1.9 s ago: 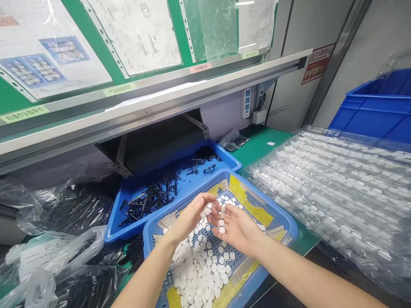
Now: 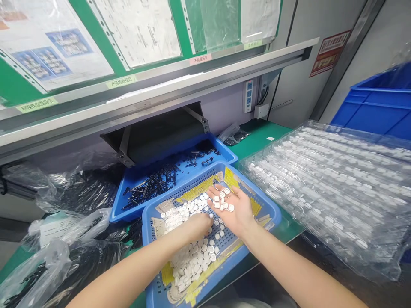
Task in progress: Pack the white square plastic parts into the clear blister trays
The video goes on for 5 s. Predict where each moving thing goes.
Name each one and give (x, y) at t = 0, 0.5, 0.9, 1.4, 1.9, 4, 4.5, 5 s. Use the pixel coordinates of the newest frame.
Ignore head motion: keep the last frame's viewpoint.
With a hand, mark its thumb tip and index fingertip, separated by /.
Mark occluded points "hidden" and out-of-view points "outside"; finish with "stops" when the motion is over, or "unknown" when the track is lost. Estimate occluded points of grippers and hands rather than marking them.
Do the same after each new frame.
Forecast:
handful of white square plastic parts: (222, 200) (221, 201) (220, 202) (223, 202) (236, 200) (234, 199) (262, 167) (278, 149)
left hand: (205, 233)/(208, 234) (211, 198)/(212, 198) (213, 196)/(220, 191) (225, 197)/(226, 189) (220, 222)/(220, 219) (226, 190)/(230, 192) (235, 195)/(236, 179) (216, 224)/(222, 212)
right hand: (229, 187)/(219, 185) (229, 187)/(218, 186) (228, 185)/(214, 184) (229, 186)/(221, 187) (238, 187)/(237, 190) (227, 178)/(225, 185) unknown

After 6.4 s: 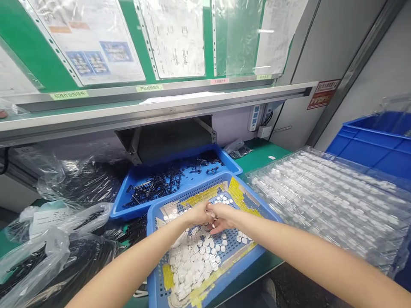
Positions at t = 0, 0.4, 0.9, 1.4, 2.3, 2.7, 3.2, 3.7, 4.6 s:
handful of white square plastic parts: (211, 220) (219, 202) (221, 206) (219, 203) (217, 203) (220, 204) (219, 206) (221, 207) (201, 216)
left hand: (212, 218)/(214, 210) (213, 188)/(211, 193) (214, 202)/(216, 201) (210, 194)/(209, 198) (210, 193)/(208, 197) (212, 194)/(210, 197) (212, 192)/(210, 196) (212, 195)/(214, 199) (208, 189)/(214, 206)

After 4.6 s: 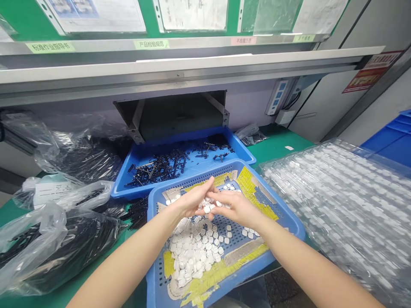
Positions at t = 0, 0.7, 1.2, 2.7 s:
handful of white square plastic parts: (205, 206) (208, 200) (211, 198) (214, 198)
left hand: (216, 178)/(221, 196) (214, 178)/(220, 201) (217, 179)/(225, 209) (218, 191)/(220, 197)
right hand: (213, 210)/(204, 196) (216, 202)/(212, 199) (217, 196)/(216, 202) (215, 201)/(209, 197)

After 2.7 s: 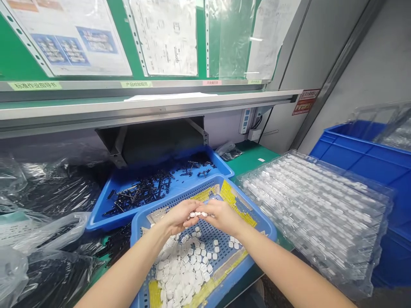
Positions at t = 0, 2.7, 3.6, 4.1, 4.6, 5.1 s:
left hand: (202, 206)/(204, 211) (188, 263)/(190, 244) (191, 256)/(190, 248) (188, 273)/(195, 267) (188, 276)/(192, 273) (174, 293)/(169, 301)

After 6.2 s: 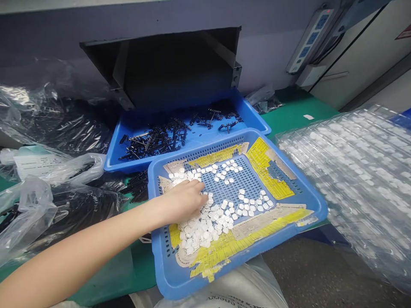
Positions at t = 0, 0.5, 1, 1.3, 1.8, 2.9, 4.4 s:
handful of white square plastic parts: hidden hidden hidden (216, 215) (223, 190) (228, 185) (230, 187)
left hand: (199, 208)/(201, 203) (201, 233)/(214, 199) (193, 219)/(208, 197) (204, 219)/(212, 201) (208, 172)/(207, 176) (218, 169)/(219, 172) (217, 167)/(217, 170)

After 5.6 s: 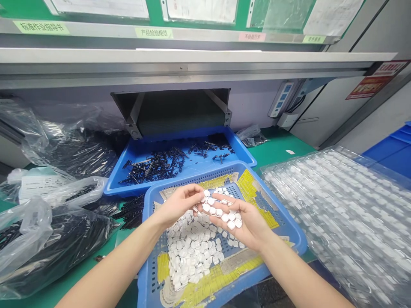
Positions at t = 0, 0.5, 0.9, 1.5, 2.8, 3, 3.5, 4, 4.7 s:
handful of white square plastic parts: (224, 213) (226, 213) (233, 217) (208, 222) (301, 229) (321, 230) outside hidden hidden
left hand: (207, 194)/(206, 198) (207, 194)/(206, 198) (207, 195)/(205, 200) (216, 205)/(210, 208) (196, 212)/(195, 214) (198, 220)/(199, 217) (223, 202)/(214, 203) (316, 172)/(301, 170) (296, 169)/(285, 165)
right hand: (227, 206)/(213, 195) (224, 204)/(216, 196) (223, 196)/(221, 200) (204, 216)/(205, 217) unknown

